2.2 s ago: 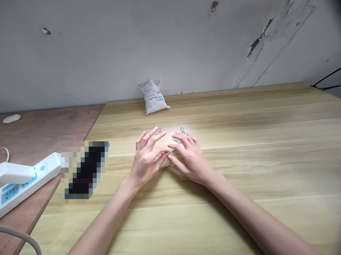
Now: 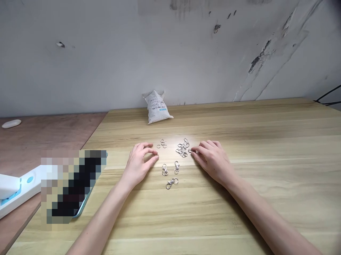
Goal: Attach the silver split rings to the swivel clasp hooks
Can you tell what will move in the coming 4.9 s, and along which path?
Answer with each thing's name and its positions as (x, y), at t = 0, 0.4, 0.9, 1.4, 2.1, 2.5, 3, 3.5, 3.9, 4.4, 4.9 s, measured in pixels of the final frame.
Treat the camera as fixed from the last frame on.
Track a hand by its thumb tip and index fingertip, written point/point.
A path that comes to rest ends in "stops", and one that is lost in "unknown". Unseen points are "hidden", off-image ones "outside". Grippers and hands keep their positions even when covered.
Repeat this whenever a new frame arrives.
silver swivel clasp hook: (190, 151) (188, 154) (177, 163) stops
silver split ring: (158, 154) (160, 157) (174, 165) (173, 163) stops
left hand: (157, 156)/(157, 157) (159, 158)/(160, 159) (173, 168)/(173, 169) (170, 163)/(173, 163) (167, 161)/(170, 162) stops
right hand: (194, 152)/(192, 152) (191, 155)/(192, 157) (180, 164)/(179, 166) (181, 164)/(177, 166) (182, 163)/(177, 163) (181, 165)/(177, 165) (186, 161)/(184, 161) (183, 163)/(181, 162) stops

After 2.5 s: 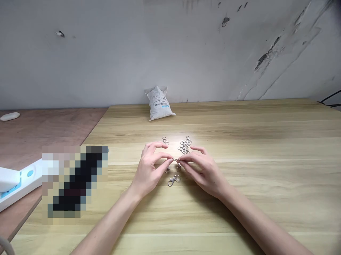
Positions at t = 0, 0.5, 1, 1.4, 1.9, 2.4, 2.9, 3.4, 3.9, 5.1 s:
right hand: (184, 163)/(179, 163) (189, 160)/(186, 159) (186, 161)/(183, 161) (186, 161)/(183, 161) stops

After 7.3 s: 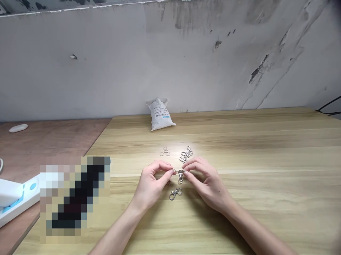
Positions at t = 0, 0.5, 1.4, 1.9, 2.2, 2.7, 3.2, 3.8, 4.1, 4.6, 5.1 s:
silver swivel clasp hook: (181, 171) (181, 171) (181, 170) (180, 172) (180, 176) (179, 175) (176, 177) (182, 172) (181, 174) (179, 175) (181, 172)
left hand: (173, 171)/(172, 173) (173, 170)/(172, 174) (173, 172)/(173, 175) (173, 171)/(172, 177) (174, 176)/(170, 177) (172, 176)/(173, 179) (170, 173)/(170, 178) (177, 176)/(179, 177) (177, 177)/(177, 179) (170, 176)/(171, 179) (175, 175)/(177, 175)
right hand: (186, 171)/(185, 176) (187, 172)/(186, 177) (188, 171)/(185, 173) (186, 174)/(183, 176) (186, 176)/(183, 178) (185, 176)/(184, 178) (183, 178)/(181, 184) (185, 173)/(183, 176) (184, 176)/(182, 179) (185, 176)/(184, 180) (185, 174)/(184, 179)

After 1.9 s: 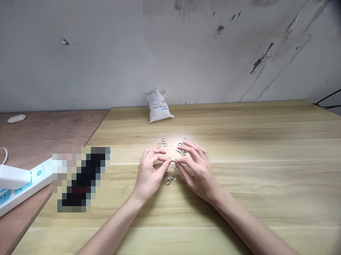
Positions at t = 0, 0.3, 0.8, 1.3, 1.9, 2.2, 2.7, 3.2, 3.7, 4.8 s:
silver swivel clasp hook: (175, 161) (175, 165) (174, 164) (172, 165) (177, 161) (176, 163) (174, 164) (176, 161) (175, 163) (164, 161)
silver split ring: (171, 161) (171, 164) (169, 165) (168, 165) (174, 162) (173, 163) (169, 164) (172, 162) (170, 162) (160, 162)
left hand: (169, 161)/(168, 165) (170, 164)/(166, 165) (168, 165)/(169, 167) (166, 162)/(166, 167) (172, 165)/(175, 165) (173, 165)/(173, 167) (167, 164)/(167, 167) (171, 164)/(173, 164) (168, 163)/(168, 165) (160, 144)/(161, 145)
right hand: (181, 163)/(178, 164) (180, 164)/(178, 166) (180, 165)/(179, 167) (177, 167)/(176, 171) (180, 162)/(178, 165) (178, 165)/(177, 167) (179, 165)/(179, 168) (180, 162)/(179, 167) (180, 163)/(179, 168) (184, 154)/(184, 155)

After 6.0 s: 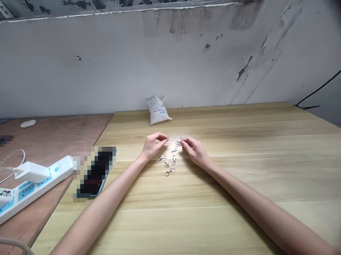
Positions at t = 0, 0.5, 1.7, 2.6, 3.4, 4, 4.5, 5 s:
silver split ring: (168, 139) (172, 141) (174, 143) (175, 145) (174, 146) (176, 146) (183, 158) (183, 158)
left hand: (168, 140)/(168, 140) (172, 141)/(172, 142) (172, 143)/(174, 145) (174, 146)/(176, 147) (172, 146)/(174, 148) (174, 146)/(175, 146) (182, 157)/(181, 153) (174, 149)/(177, 148)

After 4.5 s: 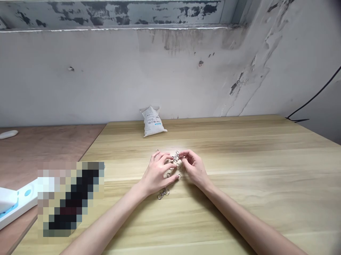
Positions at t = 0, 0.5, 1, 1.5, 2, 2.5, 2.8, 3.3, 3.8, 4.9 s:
silver swivel clasp hook: (179, 159) (177, 159) (182, 157) (183, 160) (184, 164) (181, 157) (173, 163) (167, 169) stops
silver split ring: hidden hidden hidden hidden (178, 164) (179, 159) (171, 168) (165, 171) stops
left hand: (177, 176)/(177, 170) (169, 166)/(172, 164) (179, 164)/(180, 166) (176, 163)/(178, 167) (176, 164)/(176, 166) (180, 159)/(175, 163) (171, 168)/(169, 173) (166, 174)/(166, 175) (164, 172)/(164, 172) (163, 171)/(164, 174)
right hand: (183, 158)/(179, 157) (181, 163)/(176, 161) (187, 159)/(182, 160) (189, 161)/(183, 162) (189, 163)/(187, 166) (182, 156)/(181, 160) (175, 163)/(174, 166) (170, 171)/(169, 172) (170, 171)/(169, 173) (173, 171)/(173, 173)

